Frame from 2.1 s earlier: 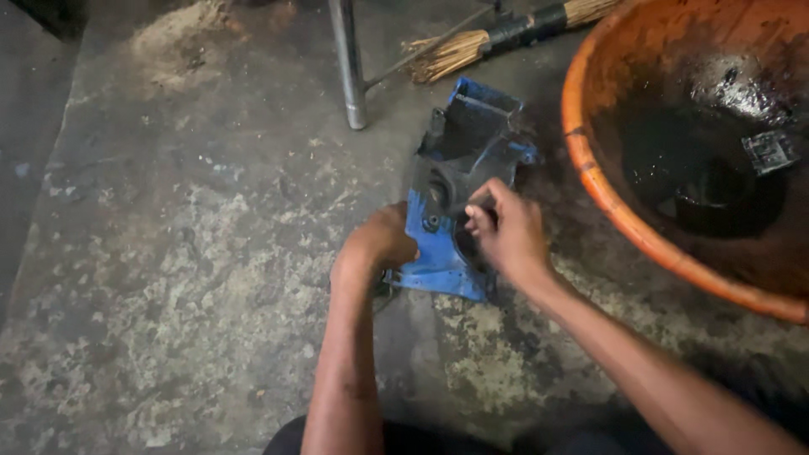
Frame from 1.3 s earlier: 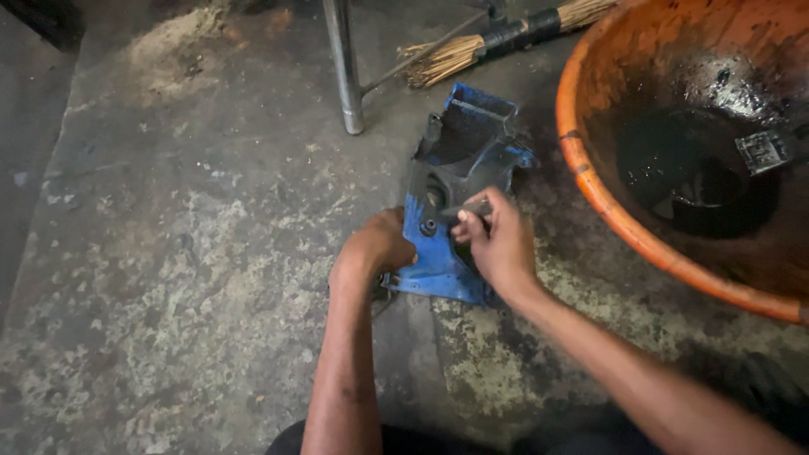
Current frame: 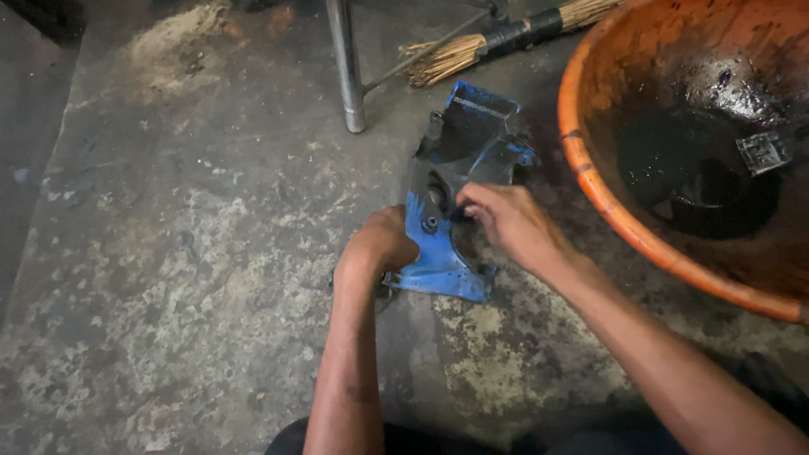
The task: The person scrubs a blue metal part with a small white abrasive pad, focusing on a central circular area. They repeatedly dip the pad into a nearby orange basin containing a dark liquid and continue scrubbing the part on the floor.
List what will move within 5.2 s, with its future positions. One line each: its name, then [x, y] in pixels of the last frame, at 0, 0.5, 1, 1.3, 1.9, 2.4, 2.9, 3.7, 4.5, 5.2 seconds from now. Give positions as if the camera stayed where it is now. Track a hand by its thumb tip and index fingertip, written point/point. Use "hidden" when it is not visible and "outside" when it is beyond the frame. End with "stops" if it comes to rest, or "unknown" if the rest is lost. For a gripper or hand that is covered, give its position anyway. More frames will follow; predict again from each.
greasy blue metal part: [455, 190] [455, 189] [462, 186] [475, 168] [475, 168] [475, 168] [475, 168] [470, 192] [463, 181] [461, 183]
small flat grey scraper: [463, 209] [456, 218] [452, 229] [475, 198] [470, 188] [468, 181] [457, 179] [472, 222] [462, 207] [459, 215]
dark green rag: hidden hidden hidden hidden [415, 207] [416, 157] [422, 198] [338, 273] stops
left hand: [403, 249]/[407, 222] [409, 254]/[407, 223] [408, 255]/[404, 225] [402, 268]/[384, 224] [401, 162]/[380, 188] [434, 142]/[394, 131] [399, 131]/[395, 180] [404, 231]/[395, 234] [418, 215]/[412, 211] [417, 214]/[408, 211]
right hand: [474, 209]/[463, 200] [486, 228]/[462, 219] [481, 230]/[460, 225] [481, 202]/[476, 186] [475, 195]/[470, 184] [456, 194]/[459, 184] [442, 192]/[444, 179] [474, 223]/[478, 211] [477, 211]/[473, 199] [472, 217]/[468, 205]

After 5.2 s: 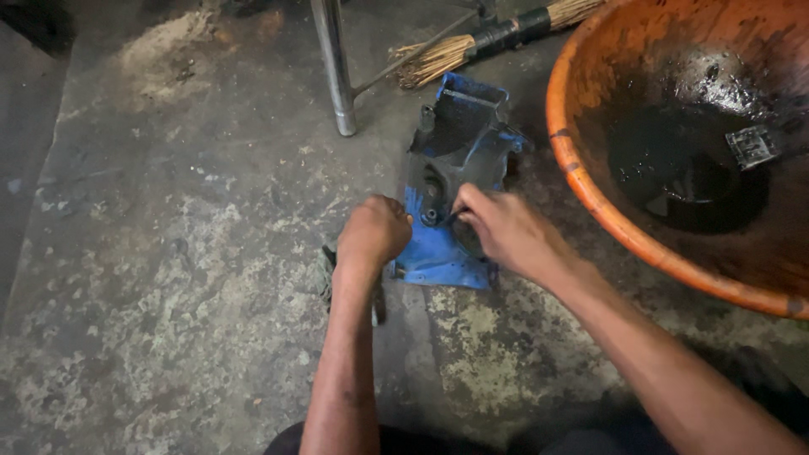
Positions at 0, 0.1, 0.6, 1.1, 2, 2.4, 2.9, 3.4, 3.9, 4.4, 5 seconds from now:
small flat grey scraper: [451, 216] [453, 208] [442, 215] [441, 215] [455, 220] [469, 234] [464, 233] [451, 230] [463, 215] [458, 210] [470, 195]
left hand: [411, 215]/[401, 213] [406, 216]/[399, 212] [408, 214]/[401, 212] [408, 213]/[400, 209] [407, 214]/[403, 213] [407, 217]/[401, 214] [407, 215]/[401, 215] [407, 213]/[397, 211] [398, 201]/[373, 216] [401, 214]/[390, 203] [396, 216]/[397, 205]
right hand: [464, 218]/[461, 206] [468, 213]/[463, 202] [450, 220]/[456, 208] [449, 219]/[455, 208] [482, 229]/[476, 226] [483, 227]/[481, 214] [472, 231]/[471, 222] [463, 222]/[441, 216] [469, 210]/[464, 198] [458, 209]/[452, 197] [473, 203]/[468, 186]

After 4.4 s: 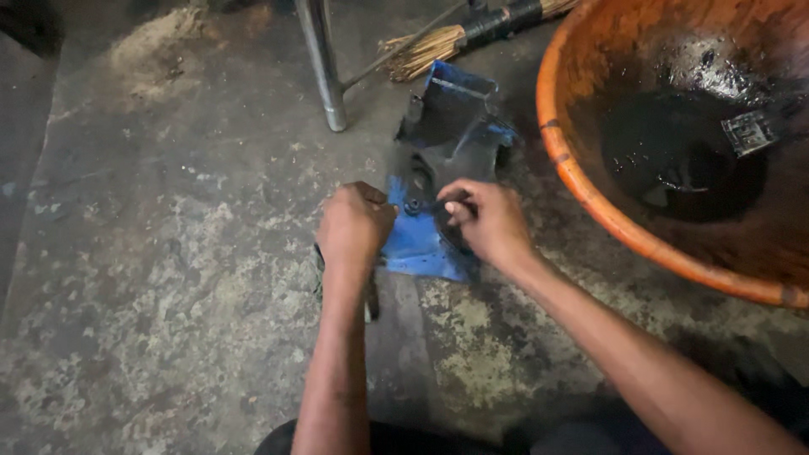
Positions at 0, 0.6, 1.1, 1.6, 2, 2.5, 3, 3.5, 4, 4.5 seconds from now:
greasy blue metal part: [440, 174] [440, 188] [435, 204] stops
small flat grey scraper: [447, 206] [459, 191] [417, 201] [421, 207] [429, 207] [424, 191] [425, 202] [428, 197] [430, 215] [433, 215]
right hand: [447, 205]/[440, 193] [462, 198]/[457, 181] [431, 204]/[422, 189] [425, 214]/[419, 191] [436, 212]/[432, 197] [424, 190]/[426, 179] [431, 207]/[431, 194] [430, 200]/[434, 185] [438, 219]/[430, 205] [434, 227]/[444, 211]

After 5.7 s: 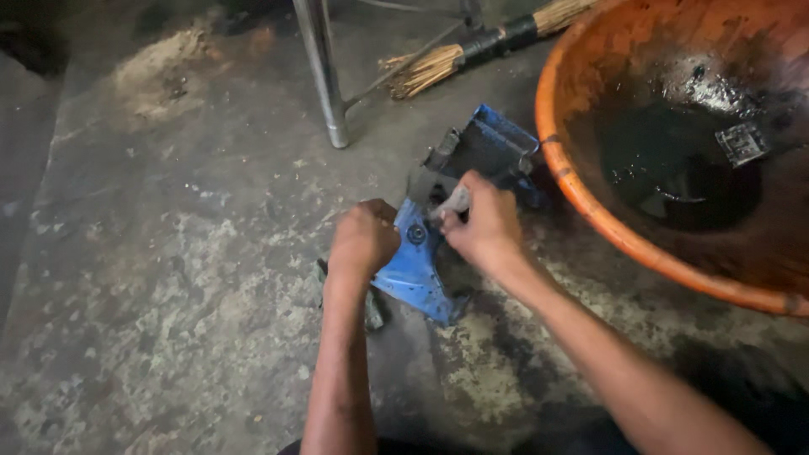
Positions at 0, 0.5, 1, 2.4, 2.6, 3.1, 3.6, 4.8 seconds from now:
small flat grey scraper: [451, 205] [425, 220] [413, 225] [445, 215] [436, 218] [441, 218] [437, 214] [438, 232]
right hand: [446, 213]/[459, 201] [439, 220]/[420, 206] [439, 225]/[412, 214] [448, 223]/[445, 209] [458, 228]/[441, 203] [441, 194]/[437, 209] [454, 228]/[435, 203] [435, 239]/[432, 232]

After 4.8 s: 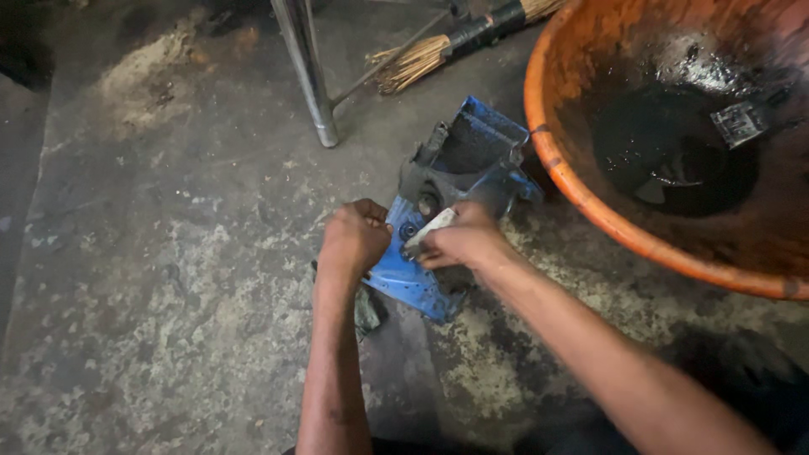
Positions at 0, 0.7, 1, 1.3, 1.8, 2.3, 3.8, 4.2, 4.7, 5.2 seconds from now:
small flat grey scraper: [431, 231] [431, 232] [438, 204] [424, 204] [420, 203] [421, 204] [426, 232] [429, 228] [435, 202] [412, 221]
right hand: [428, 239]/[425, 232] [433, 226]/[436, 222] [443, 207]/[443, 187] [427, 206]/[425, 176] [425, 205]/[413, 180] [426, 205]/[412, 175] [434, 247]/[440, 231] [436, 237]/[439, 221] [426, 209]/[426, 196] [426, 224]/[404, 196]

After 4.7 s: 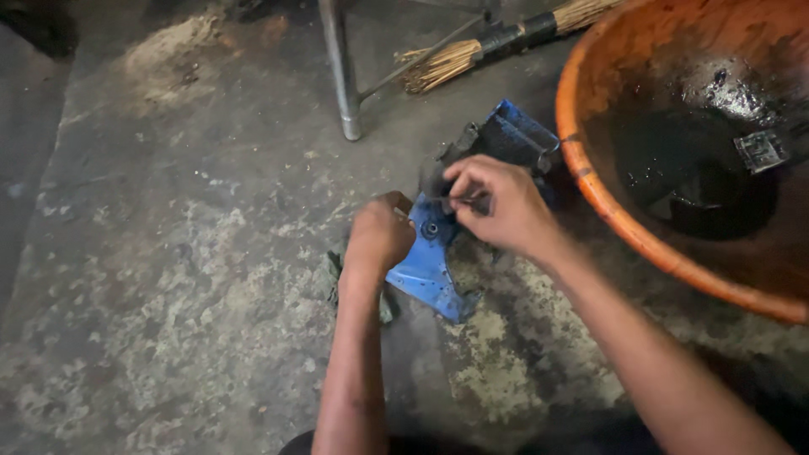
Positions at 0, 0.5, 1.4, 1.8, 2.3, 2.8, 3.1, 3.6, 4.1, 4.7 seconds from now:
small flat grey scraper: [465, 198] [438, 216] [441, 202] [445, 213] [444, 216] [444, 212] [437, 210] [444, 216] [438, 234] [431, 239]
right hand: [455, 205]/[456, 192] [451, 221]/[433, 191] [447, 211]/[435, 192] [452, 213]/[449, 201] [455, 220]/[447, 208] [450, 209]/[441, 200] [444, 202]/[436, 192] [451, 211]/[445, 201] [453, 230]/[435, 224] [439, 240]/[427, 229]

